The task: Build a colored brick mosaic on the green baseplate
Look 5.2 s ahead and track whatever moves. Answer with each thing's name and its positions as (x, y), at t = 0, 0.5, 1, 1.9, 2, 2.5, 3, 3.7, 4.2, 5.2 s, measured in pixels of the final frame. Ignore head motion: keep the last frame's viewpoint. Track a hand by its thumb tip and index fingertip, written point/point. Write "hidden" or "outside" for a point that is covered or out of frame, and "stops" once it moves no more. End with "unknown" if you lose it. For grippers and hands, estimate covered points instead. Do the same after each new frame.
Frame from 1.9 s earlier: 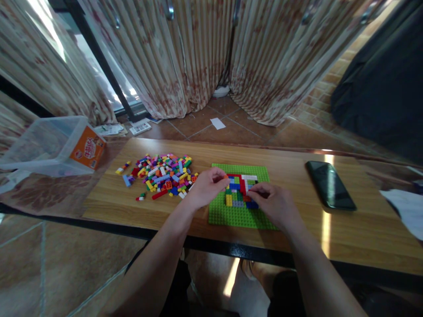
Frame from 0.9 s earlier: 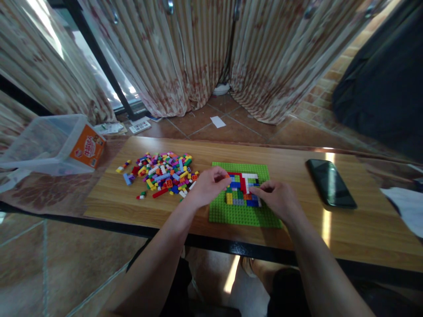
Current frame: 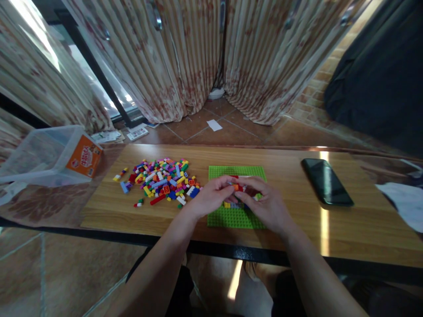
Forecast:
small orange brick: (237, 187) (260, 188) (252, 193) stops
left hand: (240, 188)/(241, 186) (230, 182)/(232, 181) (230, 184)/(232, 182) (229, 185)/(232, 182) (229, 185)/(231, 182) (228, 185)/(231, 182) (219, 179)/(220, 176) (187, 184)/(194, 183) (186, 183)/(194, 181) (196, 205)/(202, 204)
right hand: (237, 193)/(232, 183) (259, 193)/(257, 190) (253, 197)/(250, 194) (258, 188)/(255, 189) (264, 182)/(261, 186) (250, 188)/(259, 194) (250, 189)/(259, 194) (253, 186)/(257, 193) stops

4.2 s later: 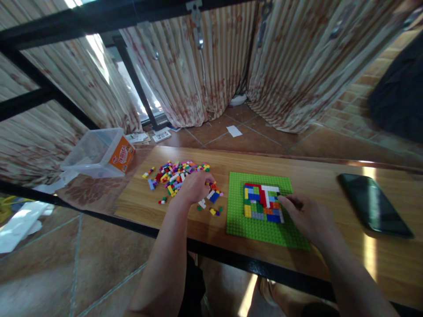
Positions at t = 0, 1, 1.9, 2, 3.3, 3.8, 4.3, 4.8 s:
small yellow brick: (213, 211) (213, 211) hidden hidden (282, 203) (279, 200) (278, 204) (278, 204)
left hand: (206, 186)/(214, 185) (216, 209)/(222, 209) (192, 167)/(196, 166) (192, 167)/(195, 166) (239, 190)/(242, 192) (238, 190)/(242, 192) (241, 194)/(243, 195) (245, 203)/(244, 198)
right hand: (279, 197)/(280, 204) (279, 199)/(280, 203) (211, 212)/(211, 213) (210, 211)/(211, 214) (282, 204)/(282, 202) (286, 203)/(283, 199) (280, 203)/(280, 198) (281, 203)/(279, 197)

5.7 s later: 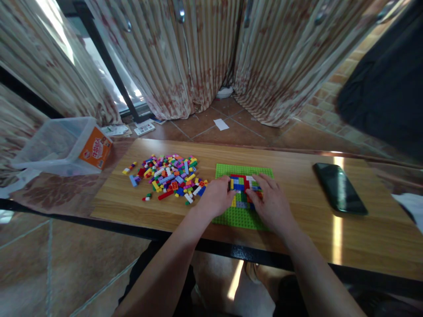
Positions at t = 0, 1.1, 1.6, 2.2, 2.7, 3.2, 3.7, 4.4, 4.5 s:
dark blue rectangular brick: (202, 191) (202, 191) (202, 191) (202, 191) (202, 191) (200, 193) (200, 194) (269, 196) (267, 196)
left hand: (234, 192)/(231, 185) (231, 183)/(231, 185) (232, 183)/(231, 184) (219, 175)/(224, 174) (198, 167)/(201, 164) (196, 170)/(199, 166) (199, 170)/(203, 167) (214, 173)/(217, 172) (214, 174)/(218, 174)
right hand: (250, 189)/(251, 177) (262, 188)/(260, 186) (261, 188)/(259, 184) (271, 181)/(269, 178) (204, 197)/(205, 189) (199, 197)/(200, 190) (198, 198)/(197, 193) (264, 196)/(275, 189) (262, 195)/(273, 188)

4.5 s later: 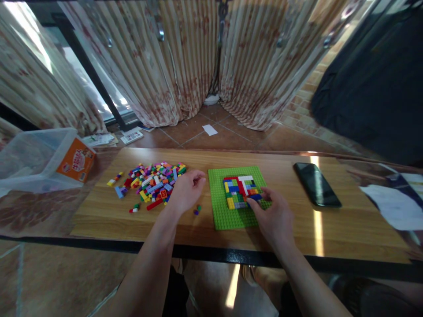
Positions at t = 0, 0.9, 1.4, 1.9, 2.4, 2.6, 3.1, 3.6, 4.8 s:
left hand: (203, 180)/(207, 180) (202, 181)/(206, 180) (209, 184)/(214, 182) (243, 205)/(249, 197) (252, 215)/(255, 198) (252, 215)/(255, 198) (249, 209)/(254, 197) (234, 190)/(238, 180) (175, 165)/(178, 160)
right hand: (249, 197)/(259, 190) (248, 195)/(260, 187) (257, 199)/(261, 190) (261, 196)/(263, 189) (257, 191)/(258, 190) (255, 191)/(257, 191) (255, 192)/(254, 194) (269, 183)/(265, 189) (222, 198)/(217, 190)

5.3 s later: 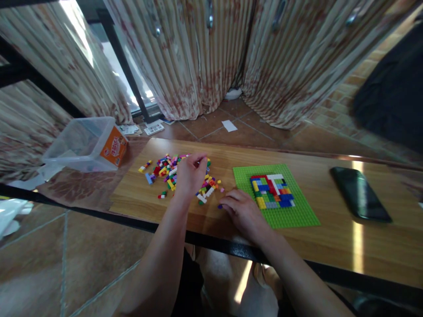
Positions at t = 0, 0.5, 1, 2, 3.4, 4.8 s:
small green brick: (237, 198) (251, 194) (273, 192) (273, 193) hidden hidden
small purple brick: (220, 206) (220, 206) (220, 206) (220, 206) (247, 196) (278, 195)
left hand: (206, 160)/(209, 157) (211, 162)/(215, 159) (215, 163)/(220, 162) (214, 165)/(218, 164) (212, 164)/(216, 163) (216, 165)/(219, 164)
right hand: (223, 204)/(218, 207) (253, 196)/(248, 197) (273, 193)/(271, 193) (275, 192)/(273, 193) (250, 199)/(244, 198) (279, 194)/(279, 192)

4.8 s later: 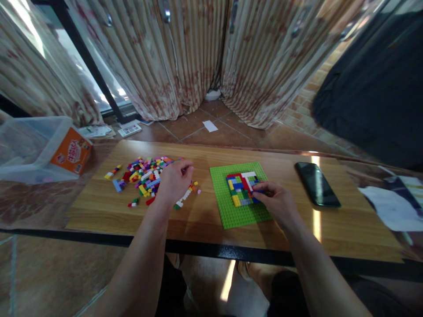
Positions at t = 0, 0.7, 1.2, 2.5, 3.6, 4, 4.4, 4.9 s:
left hand: (191, 168)/(195, 166) (192, 168)/(196, 167) (197, 169)/(198, 168) (232, 200)/(231, 177) (173, 161)/(175, 156) (173, 161)/(177, 159) (177, 163)/(180, 161) (177, 164)/(181, 162)
right hand: (252, 192)/(253, 189) (253, 192)/(253, 189) (254, 191)/(251, 188) (247, 188)/(246, 184) (193, 199)/(188, 195) (189, 200)/(185, 196) (188, 201)/(185, 198) (186, 200)/(186, 202)

